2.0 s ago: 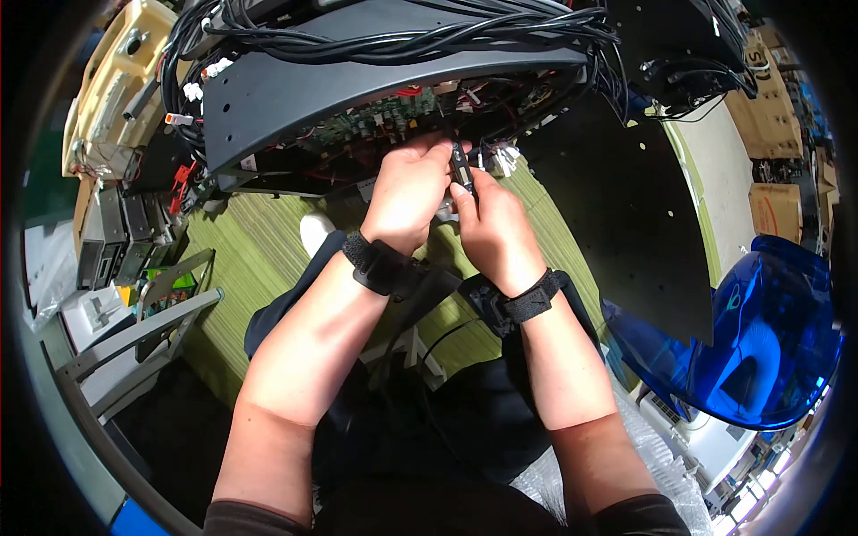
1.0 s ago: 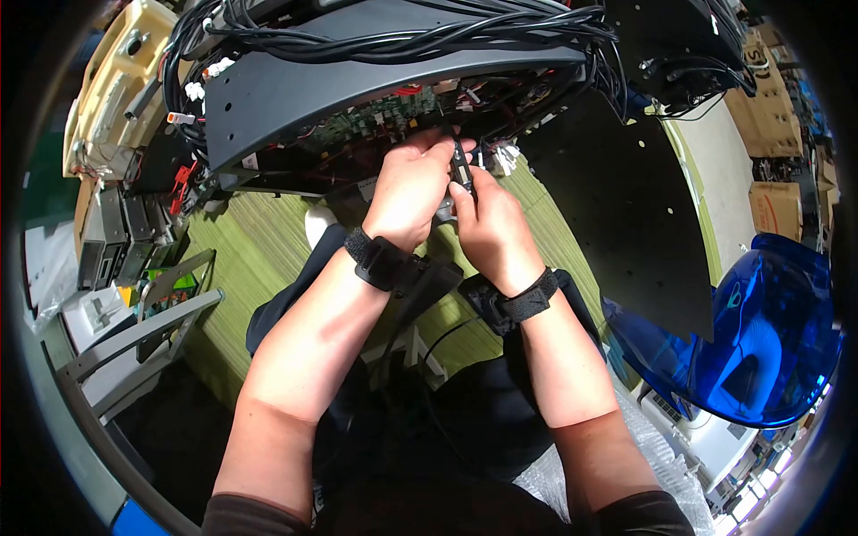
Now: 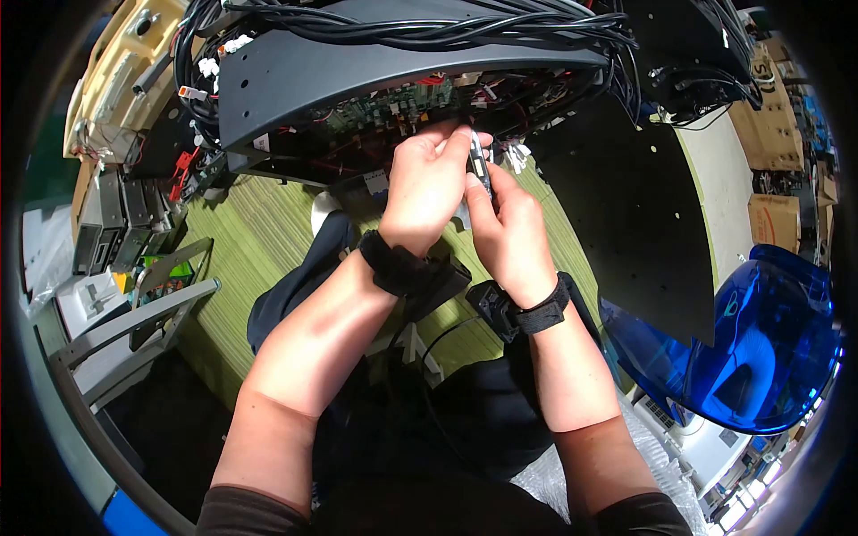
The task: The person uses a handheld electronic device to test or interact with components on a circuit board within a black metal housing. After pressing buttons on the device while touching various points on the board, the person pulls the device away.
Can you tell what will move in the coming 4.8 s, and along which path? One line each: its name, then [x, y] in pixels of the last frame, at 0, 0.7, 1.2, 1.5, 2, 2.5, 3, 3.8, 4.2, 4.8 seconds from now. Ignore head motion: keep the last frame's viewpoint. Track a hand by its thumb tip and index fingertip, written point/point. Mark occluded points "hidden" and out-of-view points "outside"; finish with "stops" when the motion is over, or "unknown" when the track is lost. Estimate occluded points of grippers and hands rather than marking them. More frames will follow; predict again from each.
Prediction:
right hand: [477, 181]/[474, 173] [470, 185]/[473, 169] [462, 186]/[461, 179] [466, 184]/[465, 177] [461, 186]/[466, 178] [461, 184]/[473, 174] [462, 193]/[470, 186] [464, 186]/[471, 179] stops

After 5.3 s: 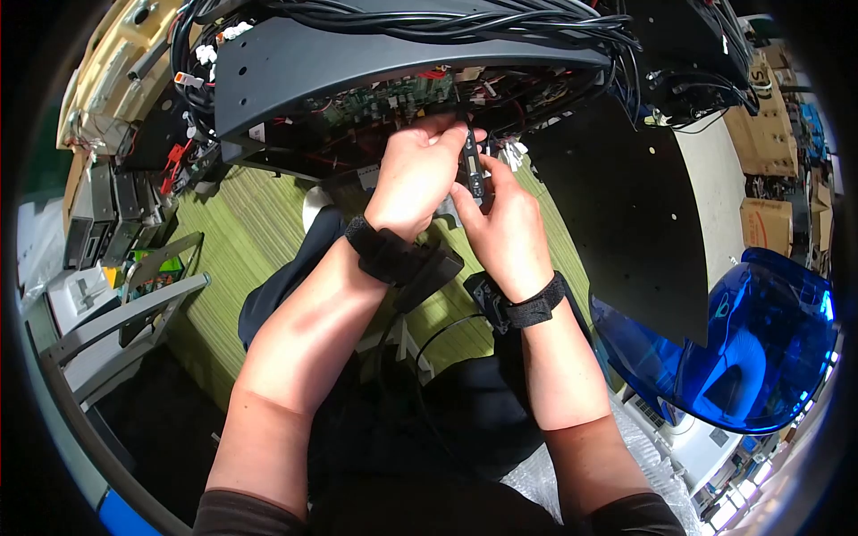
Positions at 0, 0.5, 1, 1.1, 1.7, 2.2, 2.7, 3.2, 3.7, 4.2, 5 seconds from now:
slim black handheld electronic tester with display: [472, 163] [471, 164] [471, 166] [472, 166] [476, 166] [472, 163] [475, 165] [472, 162] [488, 158] stops
left hand: [462, 127]/[477, 129] [461, 128]/[477, 129] [461, 127]/[475, 125] [461, 127]/[475, 125] [461, 124]/[477, 140] [460, 122]/[476, 138] [460, 121]/[478, 139] [460, 120]/[478, 135] [467, 114]/[486, 129] [470, 110]/[486, 122] [462, 109]/[479, 117]
right hand: [460, 190]/[481, 167] [460, 188]/[479, 166] [460, 189]/[475, 169] [460, 189]/[475, 169] [461, 178]/[488, 164] [457, 176]/[483, 166] [461, 177]/[483, 167] [461, 176]/[482, 166] [475, 168]/[494, 155] [484, 168]/[509, 157] [483, 167]/[508, 157]

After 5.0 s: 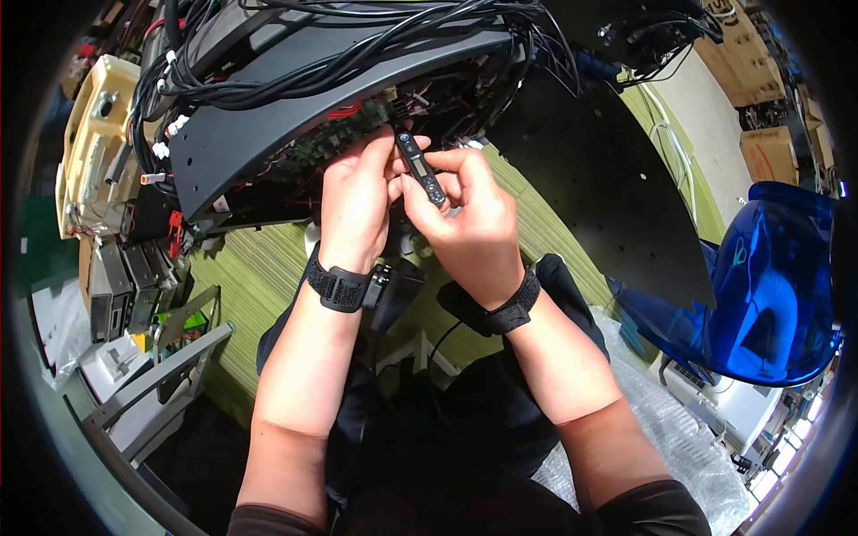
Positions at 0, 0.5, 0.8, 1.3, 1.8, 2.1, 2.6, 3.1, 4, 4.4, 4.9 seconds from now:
right hand: [410, 184]/[434, 166] [415, 184]/[439, 167] [427, 189]/[447, 172] [426, 189]/[442, 169] [424, 188]/[441, 171] [421, 190]/[440, 172] [421, 190]/[439, 170] [419, 189]/[437, 171] [421, 189]/[437, 171] [424, 186]/[440, 167] [428, 184]/[443, 169]

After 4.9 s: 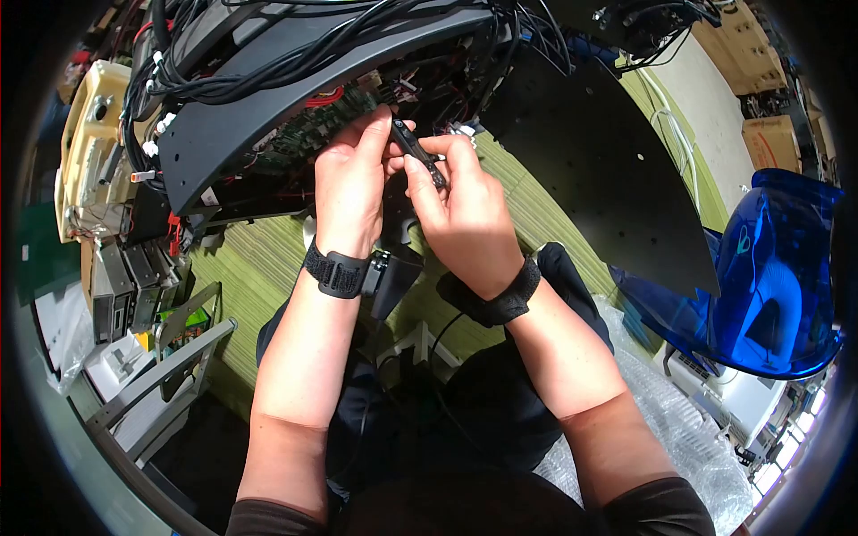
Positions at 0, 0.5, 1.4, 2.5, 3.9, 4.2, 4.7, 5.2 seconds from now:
slim black handheld electronic tester with display: [417, 153] [421, 160] [417, 157] [428, 155] [415, 158] [407, 157] [401, 159] [380, 173]
left hand: [382, 114]/[396, 118] [385, 122]/[401, 122] [386, 122]/[398, 118] [391, 120]/[402, 119] [383, 120]/[395, 118] [380, 118]/[394, 116] [373, 122]/[391, 117] [356, 140]/[383, 144]
right hand: [412, 168]/[428, 152] [417, 171]/[436, 157] [414, 179]/[434, 164] [437, 183]/[456, 172] [425, 192]/[441, 182] [416, 185]/[426, 170] [398, 182]/[411, 153] [375, 197]/[387, 172]

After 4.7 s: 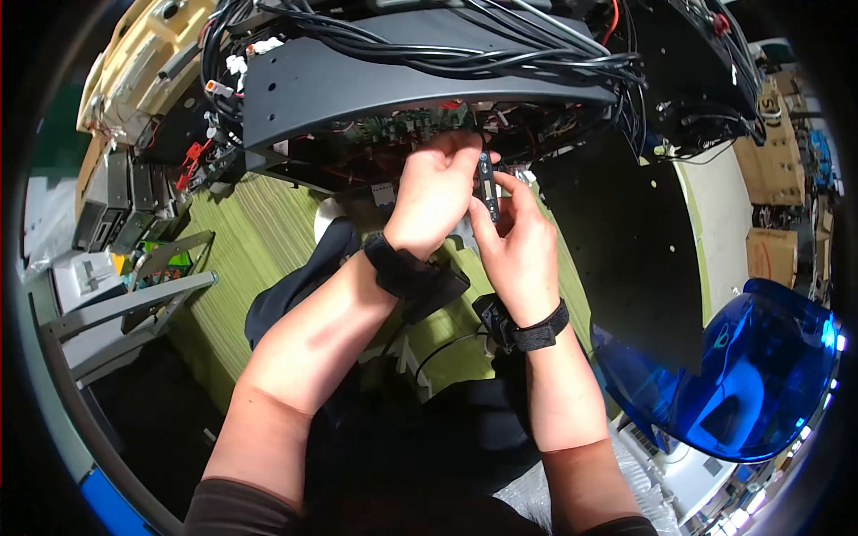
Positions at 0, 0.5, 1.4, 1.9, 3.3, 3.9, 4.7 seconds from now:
slim black handheld electronic tester with display: [487, 186] [463, 191] [457, 204] [470, 196] [462, 192] [460, 194] [455, 195]
left hand: [475, 143]/[488, 144] [451, 151]/[472, 166] [434, 162]/[454, 172] [449, 156]/[473, 171] [444, 160]/[463, 166] [442, 157]/[460, 157] [435, 157]/[457, 161]
right hand: [479, 207]/[496, 184] [455, 212]/[470, 193] [450, 220]/[461, 198] unknown

